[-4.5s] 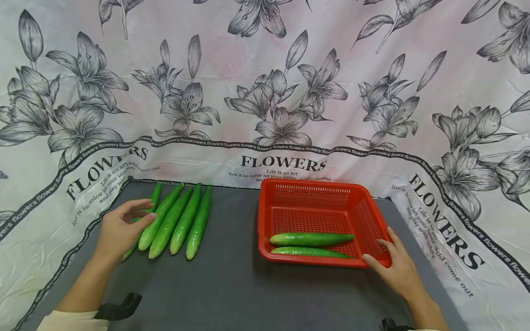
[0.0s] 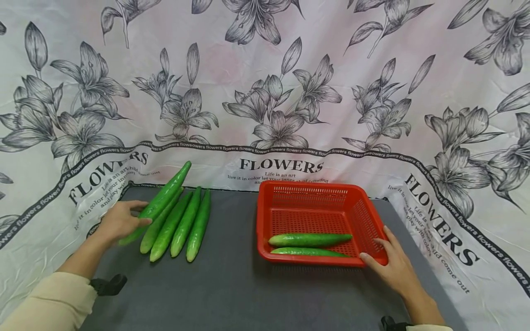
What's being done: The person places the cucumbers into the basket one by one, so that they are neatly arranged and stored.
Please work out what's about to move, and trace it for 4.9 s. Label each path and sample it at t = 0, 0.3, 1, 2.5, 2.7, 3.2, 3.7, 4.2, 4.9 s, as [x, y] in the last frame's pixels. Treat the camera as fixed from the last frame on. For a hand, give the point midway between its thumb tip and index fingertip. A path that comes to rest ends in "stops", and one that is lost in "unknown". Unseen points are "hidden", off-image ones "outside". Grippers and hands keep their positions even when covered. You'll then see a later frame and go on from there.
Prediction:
green cucumber: [157, 203] [171, 199] [197, 193] [277, 190] [289, 192] [308, 202] [314, 207] [315, 214] [315, 220]
left hand: [157, 212] [168, 207] [192, 199] [265, 197] [276, 200] [297, 209] [302, 214] [305, 214] [310, 218]

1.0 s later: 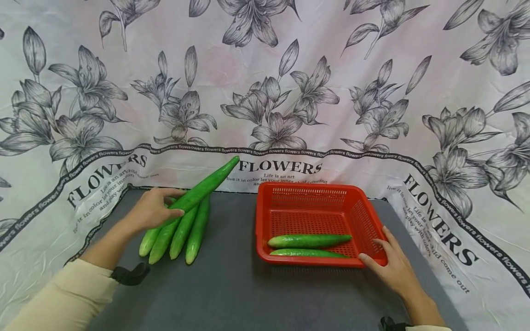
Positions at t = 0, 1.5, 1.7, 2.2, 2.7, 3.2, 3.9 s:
green cucumber: [195, 195] [275, 192] [288, 194] [307, 203] [312, 208] [314, 215] [314, 221]
left hand: [191, 202] [264, 199] [275, 201] [296, 210] [301, 215] [304, 215] [309, 219]

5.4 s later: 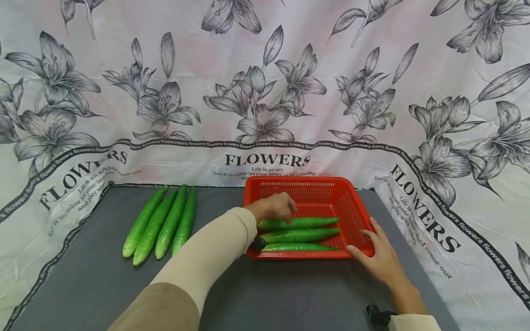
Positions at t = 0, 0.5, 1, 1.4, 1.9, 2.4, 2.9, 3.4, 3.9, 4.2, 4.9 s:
left hand: [298, 217] [305, 211] [308, 207] [295, 205] [271, 207] [246, 209] [221, 209] [188, 207] [159, 203] [154, 203] [146, 208]

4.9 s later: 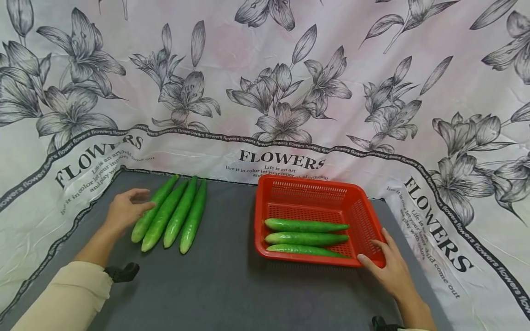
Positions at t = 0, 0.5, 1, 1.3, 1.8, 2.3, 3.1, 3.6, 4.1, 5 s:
green cucumber: [152, 209] [152, 209] [152, 207] [154, 207] [151, 209] [152, 206] [171, 207] [193, 207] [223, 208] [276, 198]
left hand: [158, 196] [157, 201] [155, 209] [155, 211] [152, 209] [151, 205] [168, 199] [186, 196] [206, 195] [254, 195]

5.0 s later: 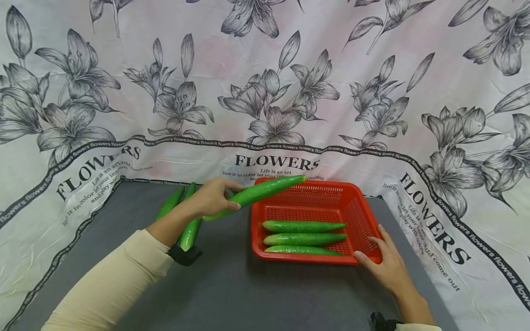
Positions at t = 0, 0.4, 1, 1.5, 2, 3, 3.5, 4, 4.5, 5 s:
green cucumber: [253, 194] [275, 190] [301, 190] [313, 196] [315, 205] [306, 210] [299, 214] stops
left hand: [248, 198] [268, 193] [293, 194] [306, 198] [310, 208] [302, 211] [297, 213] [294, 213] [302, 209] [310, 198]

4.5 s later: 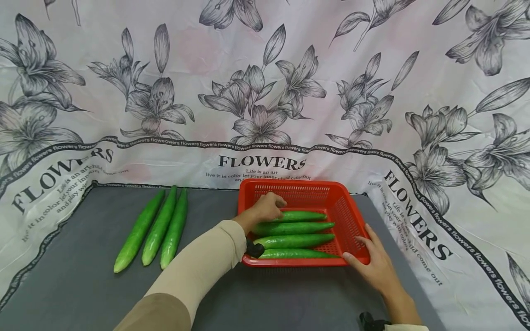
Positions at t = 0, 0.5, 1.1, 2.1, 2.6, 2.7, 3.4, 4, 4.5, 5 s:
left hand: [289, 211] [297, 200] [296, 194] [257, 186] [222, 189] [218, 190] [177, 196] [154, 205] [141, 214] [138, 225]

